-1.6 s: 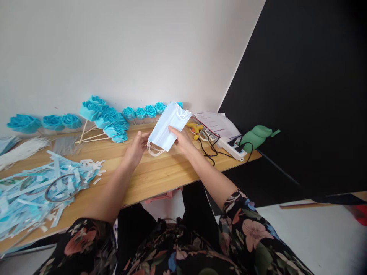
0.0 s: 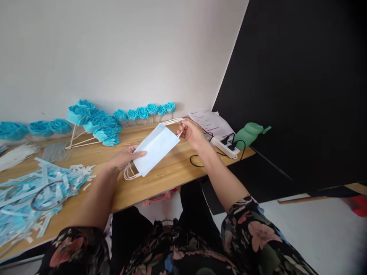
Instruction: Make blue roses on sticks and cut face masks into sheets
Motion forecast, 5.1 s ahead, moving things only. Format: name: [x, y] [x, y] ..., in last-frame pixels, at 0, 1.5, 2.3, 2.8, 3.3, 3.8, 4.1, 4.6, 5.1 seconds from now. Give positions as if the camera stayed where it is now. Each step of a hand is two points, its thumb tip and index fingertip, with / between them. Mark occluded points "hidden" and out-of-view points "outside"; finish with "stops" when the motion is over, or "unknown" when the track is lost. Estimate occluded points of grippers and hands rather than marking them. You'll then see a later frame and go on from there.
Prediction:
stack of blue face masks: [155, 149] [164, 126] [155, 143] stops
white-handled scissors: [196, 135] [196, 135] [196, 135] [196, 135] [197, 134] [197, 134] [197, 132] [211, 115] [180, 146]
left hand: [147, 153]/[148, 152] [144, 142]/[144, 147] [141, 146]/[142, 148] stops
right hand: [180, 121]/[180, 125] [166, 122]/[168, 122] [185, 124]/[184, 128] [200, 127]/[197, 128] [198, 127]/[196, 128] [196, 136]/[198, 130] [196, 134]/[199, 125] [209, 112]/[208, 114] [180, 136]/[174, 142]

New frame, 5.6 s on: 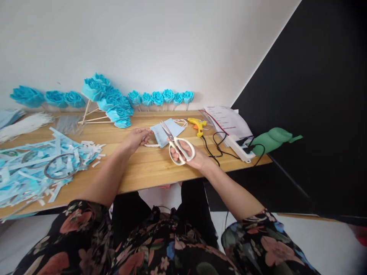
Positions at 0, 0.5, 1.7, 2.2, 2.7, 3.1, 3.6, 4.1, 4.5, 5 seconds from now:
stack of blue face masks: [166, 132] [168, 130] [163, 126] [168, 125] [169, 125] stops
white-handled scissors: [177, 147] [172, 148] [165, 138] [167, 135] [168, 135] [169, 135] [168, 137] stops
left hand: [153, 131]/[153, 133] [153, 128]/[152, 133] [156, 127]/[158, 125] [155, 126]/[158, 131] [155, 126]/[156, 131] [156, 126]/[156, 130] [156, 126]/[156, 130] [156, 126]/[153, 132] [155, 129]/[153, 136] [158, 131]/[156, 137]
right hand: [178, 144]/[171, 143] [171, 143]/[164, 147] [165, 135]/[159, 139] [169, 131]/[160, 135] [169, 132]/[161, 135] [168, 132]/[161, 135] [163, 134]/[160, 137] [164, 135]/[159, 138] [163, 136]/[159, 139] [161, 137]/[162, 138]

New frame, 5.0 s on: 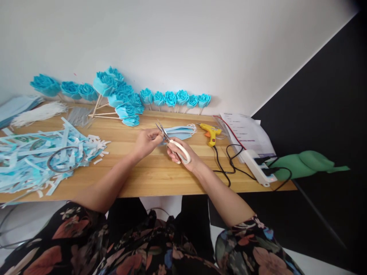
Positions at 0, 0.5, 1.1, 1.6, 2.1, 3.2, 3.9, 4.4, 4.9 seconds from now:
stack of blue face masks: [179, 133] [178, 133] [178, 134] [179, 133] [163, 135] [168, 134] [166, 135] [168, 143] [164, 142]
white-handled scissors: [173, 146] [174, 146] [173, 146] [174, 144] [182, 139] [202, 155] stops
left hand: [165, 135]/[162, 142] [165, 135]/[163, 142] [165, 136]/[164, 142] [167, 137]/[165, 142] [147, 121]/[146, 127] [153, 122]/[155, 127] [162, 145]/[169, 160] [166, 159]/[169, 162] [158, 161]/[159, 163]
right hand: [167, 144]/[168, 144] [171, 141]/[166, 143] [171, 140]/[165, 143] [173, 138]/[166, 141] [187, 128]/[173, 133] [149, 141]/[151, 134] [154, 148]/[157, 153] [152, 180]/[152, 182] [174, 159]/[167, 154]

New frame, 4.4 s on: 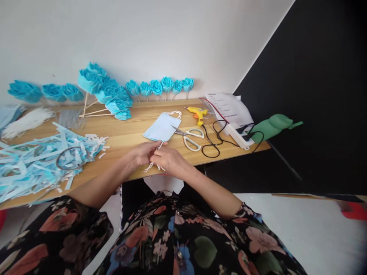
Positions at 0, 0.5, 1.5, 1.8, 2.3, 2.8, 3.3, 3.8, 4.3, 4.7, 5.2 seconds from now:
stack of blue face masks: [162, 128] [159, 128] [152, 130] [152, 130] [151, 131] [152, 132] [151, 131] [151, 132] [162, 126] [168, 132] [171, 130]
white-handled scissors: [190, 137] [190, 137] [190, 137] [190, 137] [187, 138] [181, 138] [171, 142] [175, 139] [179, 159] [180, 158] [182, 156]
left hand: [163, 143]/[166, 145] [157, 146]/[158, 147] [152, 148]/[153, 152] [145, 147]/[146, 151] [143, 147]/[146, 150] [144, 148]/[147, 151] [139, 147]/[139, 149] [139, 145]/[140, 147] [149, 133]/[146, 137] [156, 133]/[152, 136] [166, 136]/[161, 136]
right hand: [155, 162]/[155, 164] [170, 142]/[164, 139] [159, 137]/[156, 138] [170, 137]/[167, 134] [191, 142]/[189, 135] [185, 141]/[177, 132] [174, 145]/[172, 140] [173, 143]/[170, 134] [185, 160]/[166, 157] [180, 158]/[164, 155] [176, 159]/[164, 153]

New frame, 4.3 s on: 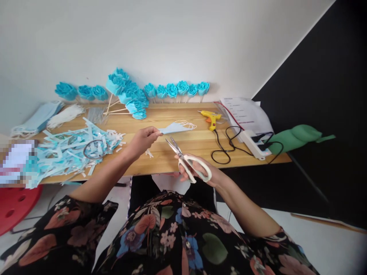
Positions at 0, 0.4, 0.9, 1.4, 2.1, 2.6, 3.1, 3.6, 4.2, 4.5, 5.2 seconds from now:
stack of blue face masks: [174, 128] [178, 134] [181, 133] [183, 138] [175, 135] [175, 136] [184, 136] [184, 136] [179, 132] [170, 127] [171, 127]
white-handled scissors: [188, 161] [188, 160] [189, 158] [196, 157] [199, 160] [202, 155] [198, 157] [196, 152] [200, 145] [199, 142] [203, 148]
left hand: [162, 133]/[158, 137] [169, 134]/[164, 137] [177, 138]/[172, 137] [176, 136]/[170, 126] [176, 139]/[169, 148] [181, 141]/[176, 148] [180, 139]/[178, 145] [179, 140]/[180, 147] [173, 135]/[170, 145] [157, 124]/[151, 134] [153, 124]/[152, 128]
right hand: [193, 163]/[175, 157] [188, 160]/[173, 156] [185, 161]/[173, 154] [198, 156]/[181, 153] [205, 160]/[185, 159] [200, 155]/[187, 150] [196, 153]/[183, 151] [196, 147]/[182, 148] [204, 141]/[187, 138] [196, 146]/[195, 133] [174, 123]/[174, 122]

